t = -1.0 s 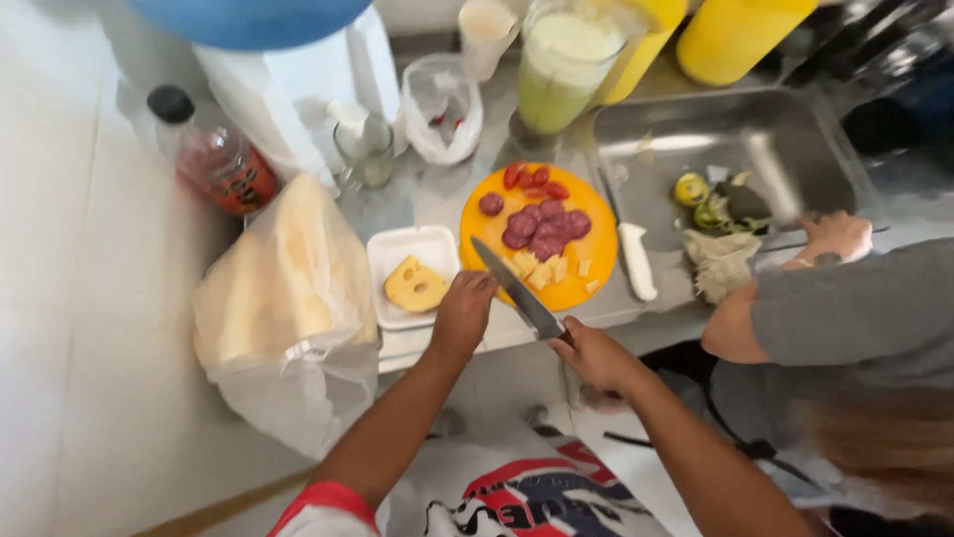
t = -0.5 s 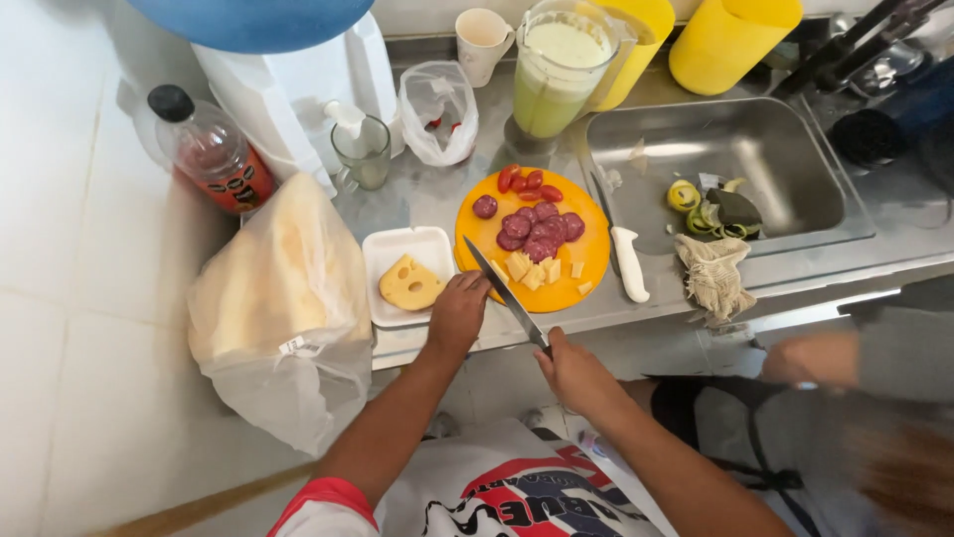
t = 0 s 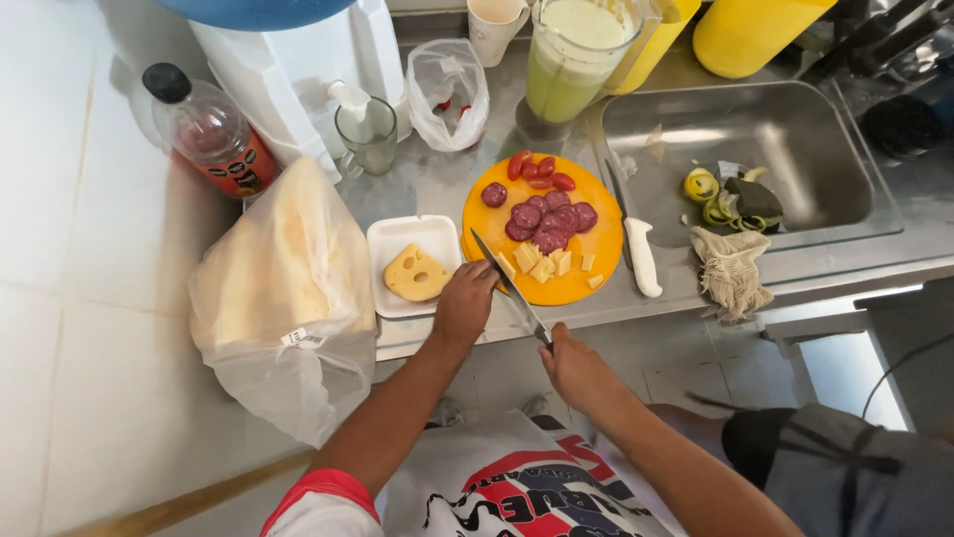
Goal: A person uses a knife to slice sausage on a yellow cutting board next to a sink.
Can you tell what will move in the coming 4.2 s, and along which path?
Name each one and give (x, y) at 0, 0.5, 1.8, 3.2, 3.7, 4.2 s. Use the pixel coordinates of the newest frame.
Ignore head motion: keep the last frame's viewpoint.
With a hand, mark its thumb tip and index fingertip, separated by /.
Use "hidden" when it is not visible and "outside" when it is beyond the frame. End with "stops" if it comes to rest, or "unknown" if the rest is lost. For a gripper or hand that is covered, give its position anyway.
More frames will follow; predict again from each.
large kitchen knife with dark handle: (514, 292) (523, 296) (607, 277) (503, 289) (528, 300) (489, 257)
small cut piece of cheese: hidden hidden hidden (502, 257) (525, 259) (529, 264)
left hand: (495, 280)/(497, 280) (496, 280)/(495, 280) (567, 264)/(563, 258) (590, 452)/(579, 448) (498, 303)/(495, 295) (512, 303)/(498, 293)
right hand: (539, 348)/(551, 349) (549, 344)/(554, 340) (656, 300)/(653, 278) (547, 340)/(535, 322) (552, 359)/(548, 330) (496, 320)/(500, 287)

